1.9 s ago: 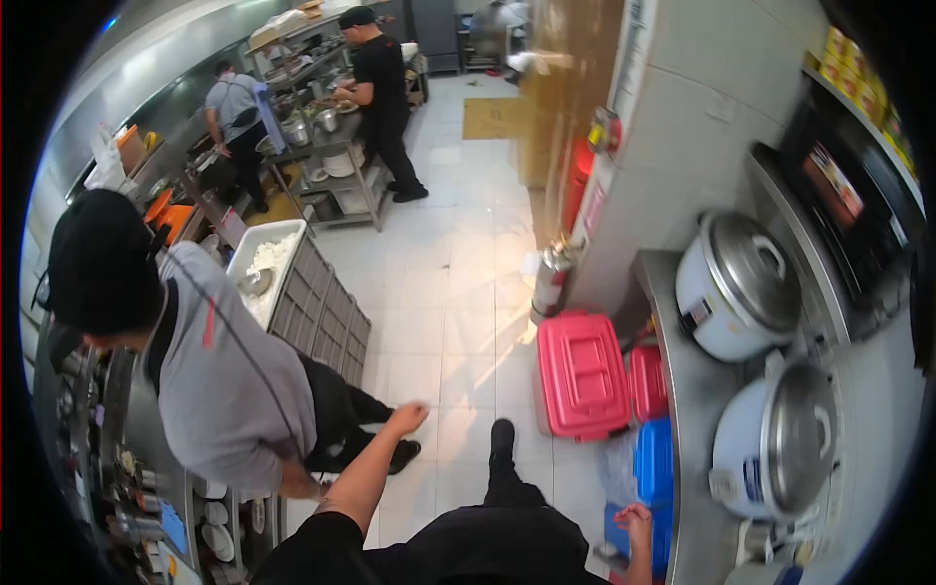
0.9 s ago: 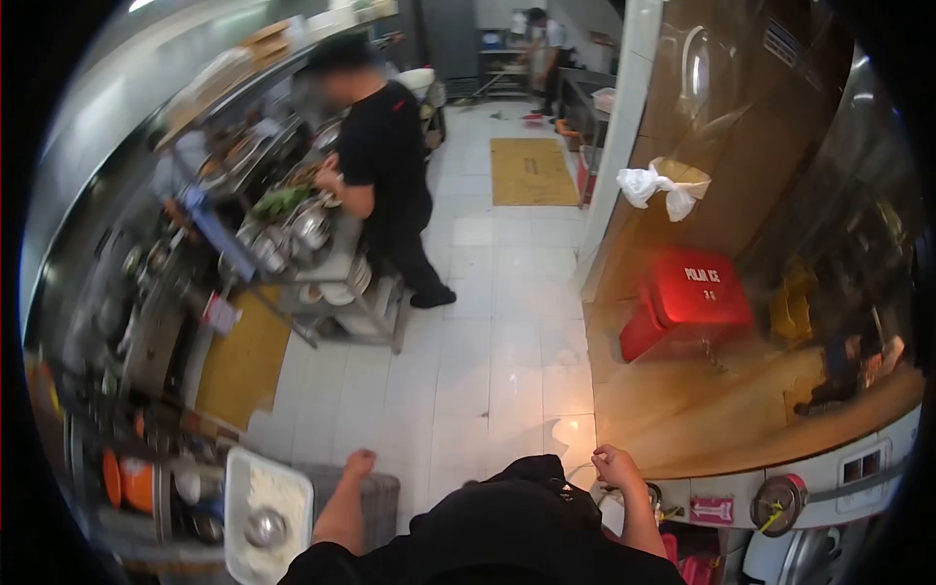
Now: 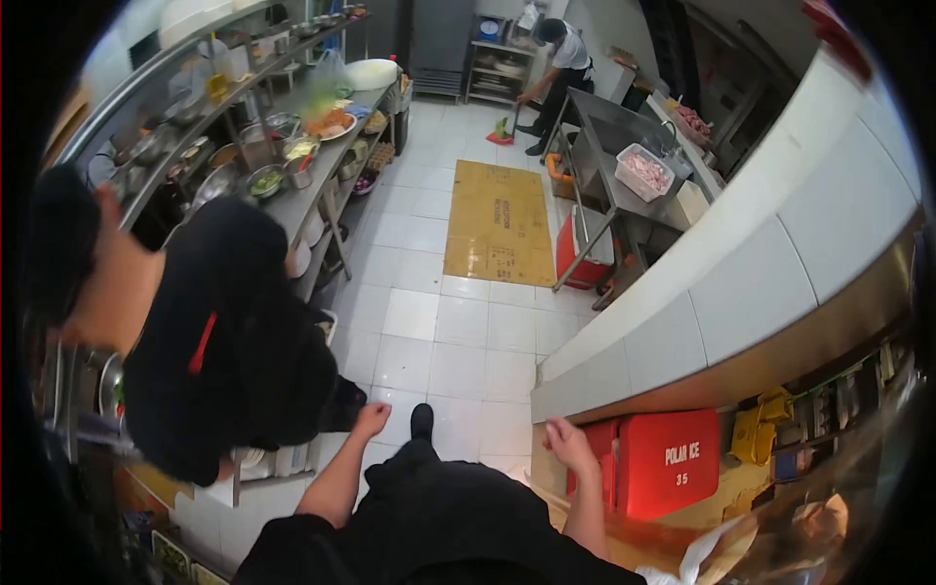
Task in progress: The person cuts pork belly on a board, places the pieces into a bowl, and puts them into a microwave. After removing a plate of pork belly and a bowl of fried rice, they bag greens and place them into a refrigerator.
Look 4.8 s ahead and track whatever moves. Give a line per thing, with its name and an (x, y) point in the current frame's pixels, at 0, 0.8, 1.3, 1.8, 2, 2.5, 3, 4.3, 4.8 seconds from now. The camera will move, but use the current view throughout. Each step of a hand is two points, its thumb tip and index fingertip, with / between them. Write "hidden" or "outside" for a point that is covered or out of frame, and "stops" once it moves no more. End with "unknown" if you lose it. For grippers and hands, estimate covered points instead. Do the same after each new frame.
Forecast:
clear plastic bag of greens: (323, 88) (323, 88) (323, 88) (323, 88) (328, 89) (346, 60) (402, 65) (446, 85) (405, 57)
left hand: (391, 408)/(388, 408) (386, 240)/(382, 247) (378, 163)/(375, 162) (421, 188)/(417, 199) (448, 158)/(451, 167) (426, 123)/(424, 130) (429, 58)/(415, 60) (452, 51)/(448, 51) (423, 48)/(419, 47)
right hand: (550, 429)/(549, 426) (537, 178)/(540, 179) (443, 117)/(441, 118) (351, 59)/(352, 52) (328, 60)/(326, 53) (353, 33)/(353, 32) (406, 17)/(399, 15) (431, 51)/(426, 51) (424, 36)/(421, 38)

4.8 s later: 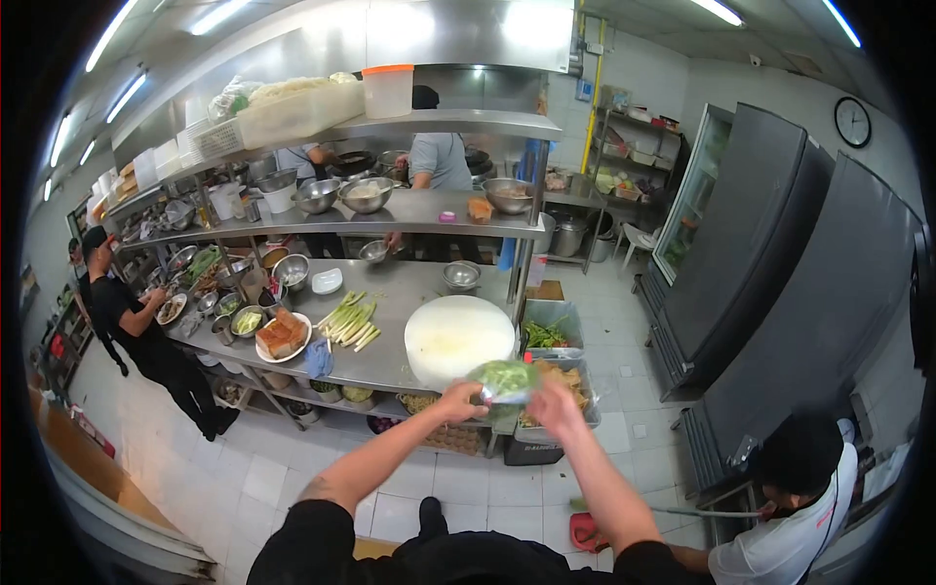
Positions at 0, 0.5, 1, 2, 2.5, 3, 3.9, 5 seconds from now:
clear plastic bag of greens: (503, 385) (480, 334) (458, 326) (442, 321) (463, 318) (525, 374) (395, 423) (575, 359)
left hand: (488, 409)/(491, 399) (476, 330)/(481, 313) (464, 334)/(466, 316) (461, 313)/(467, 305) (437, 327)/(441, 326) (495, 341)/(520, 348) (368, 397)/(392, 389) (574, 321)/(584, 323)
right hand: (541, 388)/(533, 385) (513, 293)/(516, 292) (469, 311)/(478, 309) (461, 319)/(463, 315) (476, 297)/(480, 297) (572, 342)/(576, 329) (564, 412)/(569, 412) (678, 359)/(679, 363)

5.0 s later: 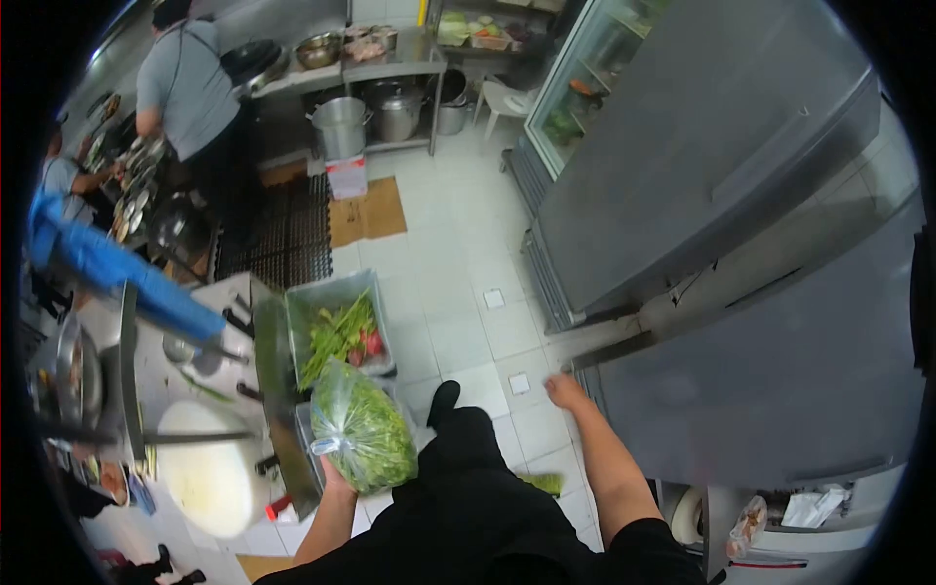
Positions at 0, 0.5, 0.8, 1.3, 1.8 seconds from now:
clear plastic bag of greens: (361, 429) (395, 183) (398, 176) (374, 152) (362, 77)
left hand: (317, 426)/(342, 412) (360, 184)/(383, 177) (373, 177)/(388, 167) (354, 154)/(364, 148) (344, 75)/(357, 74)
right hand: (544, 388)/(547, 387) (579, 368)/(579, 371) (558, 165)/(560, 167) (661, 15)/(680, 22) (686, 57)/(694, 69)

